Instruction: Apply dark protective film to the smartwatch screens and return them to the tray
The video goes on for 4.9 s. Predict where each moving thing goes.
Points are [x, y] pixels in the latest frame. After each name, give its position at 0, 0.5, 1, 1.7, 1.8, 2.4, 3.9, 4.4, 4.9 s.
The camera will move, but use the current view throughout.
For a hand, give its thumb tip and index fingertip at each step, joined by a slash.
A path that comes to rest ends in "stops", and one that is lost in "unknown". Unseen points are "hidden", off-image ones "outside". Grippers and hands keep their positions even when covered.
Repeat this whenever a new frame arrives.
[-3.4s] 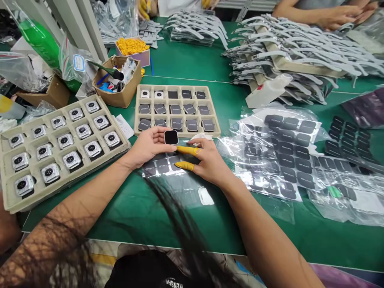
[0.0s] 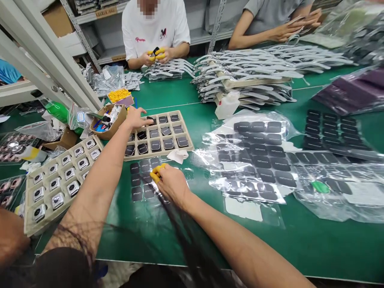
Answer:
smartwatch body: hidden [139, 123] [158, 172] [156, 166] [155, 166] [157, 167] [146, 156] [146, 156] [160, 169]
small white wiping cloth: [178, 156] [178, 156] [178, 156] [178, 156] [178, 156] [161, 161] [177, 156] stops
left hand: [155, 124]/[147, 117] [145, 128]/[140, 121] [170, 190]/[162, 163] [167, 182]/[160, 163] [166, 182]/[160, 162] [165, 182]/[162, 164] [157, 158]/[150, 153] [156, 157]/[150, 153] [167, 181]/[162, 164]

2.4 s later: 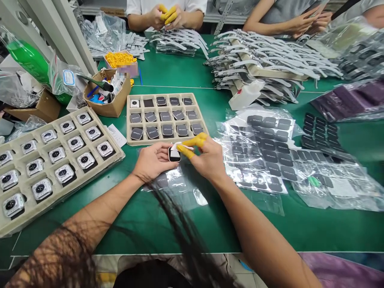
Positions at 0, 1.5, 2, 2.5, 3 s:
smartwatch body: [174, 154] [161, 141] [161, 141] [175, 158] [177, 160]
small white wiping cloth: [176, 149] [190, 143] stops
dark protective film: hidden hidden hidden [186, 153] [177, 160]
left hand: [181, 171]/[175, 151] [172, 145]/[162, 138] [172, 144]/[161, 138] [182, 170]/[176, 152] [180, 172]/[180, 156]
right hand: [173, 152]/[175, 154] [166, 175]/[164, 180] [165, 168]/[161, 171] [186, 149]/[192, 149] [172, 155]/[183, 156]

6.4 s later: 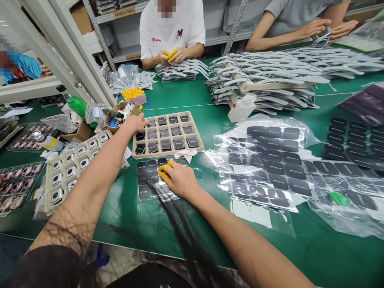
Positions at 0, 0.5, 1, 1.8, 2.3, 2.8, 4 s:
smartwatch body: [153, 145] [163, 165] [164, 166] [161, 167] [160, 159] [160, 162] [169, 173]
small white wiping cloth: [186, 154] [186, 154] [186, 154] [161, 160] [182, 158] stops
left hand: [149, 125]/[142, 120] [172, 168]/[160, 154] [176, 178]/[167, 162] [172, 182]/[166, 164] [170, 171]/[163, 157] [170, 169]/[166, 161] [173, 185]/[174, 168]
right hand: [161, 173]/[157, 174] [161, 164]/[161, 158] [180, 152]/[184, 158] [167, 164]/[169, 166] [168, 173]/[165, 171] [158, 187]/[147, 189] [161, 168]/[173, 168]

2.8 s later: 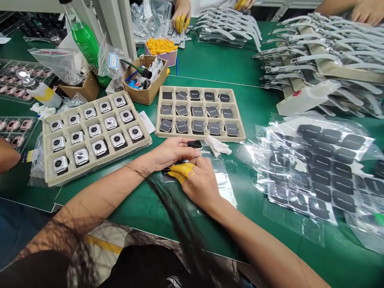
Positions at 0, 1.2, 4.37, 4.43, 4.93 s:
smartwatch body: [194, 145] [203, 159] [166, 93] stops
dark protective film: hidden [198, 161] [166, 93] stops
left hand: [205, 156]/[199, 144] [204, 175]/[204, 155] [166, 102]/[161, 99] [158, 111]/[154, 108] [89, 156]/[86, 159]
right hand: [178, 172]/[165, 172] [199, 154]/[207, 155] [184, 157]/[181, 162] stops

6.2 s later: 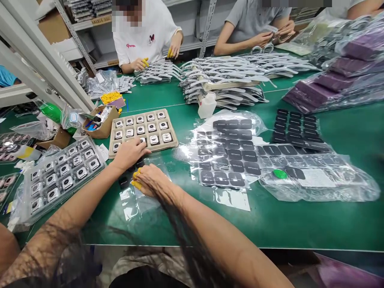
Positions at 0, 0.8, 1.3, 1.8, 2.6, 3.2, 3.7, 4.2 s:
smartwatch body: [167, 138] [136, 141] [139, 166] [139, 164] [134, 159] [134, 158] [144, 170] [146, 170]
small white wiping cloth: hidden [145, 180] [145, 180] [152, 181] [154, 157] stops
left hand: [145, 151]/[141, 155] [141, 138]/[126, 135] [148, 178]/[144, 162] [145, 175]/[141, 160] [141, 171]/[137, 157] [140, 166]/[138, 156] [145, 179]/[146, 167] [144, 178]/[148, 165]
right hand: [132, 182]/[135, 183] [143, 155]/[147, 150] [140, 163]/[145, 163] [157, 183]/[154, 183] [158, 163]/[154, 158] [146, 170]/[146, 174] [135, 167]/[149, 165] [132, 167]/[147, 166]

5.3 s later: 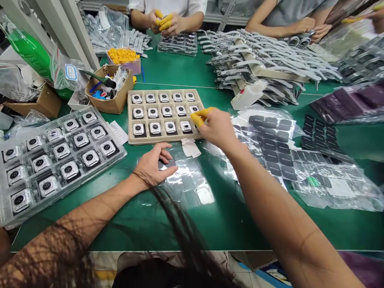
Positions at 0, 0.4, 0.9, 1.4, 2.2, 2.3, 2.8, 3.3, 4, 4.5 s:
smartwatch body: [186, 126] [184, 127] [182, 145] [173, 159] [174, 157] [174, 156] [168, 156] [158, 142] [158, 147] [157, 147]
small white wiping cloth: [190, 148] [190, 148] [190, 148] [190, 148] [188, 146] [184, 146] [163, 149] [186, 145] stops
left hand: [175, 168]/[171, 149] [176, 167]/[171, 150] [180, 174]/[172, 146] [178, 172]/[174, 155] [177, 171]/[174, 154] [176, 170]/[173, 153] [177, 173]/[172, 159] [174, 151]/[164, 141] [176, 157]/[165, 146] [175, 156]/[165, 146]
right hand: [190, 118]/[192, 120] [175, 126]/[182, 128] [175, 137]/[184, 137] [191, 137]/[199, 142] [192, 144]/[196, 143] [184, 149]/[186, 152] [171, 151]/[171, 154] [159, 174]/[155, 163] [170, 173]/[169, 181] [166, 164]/[154, 169]

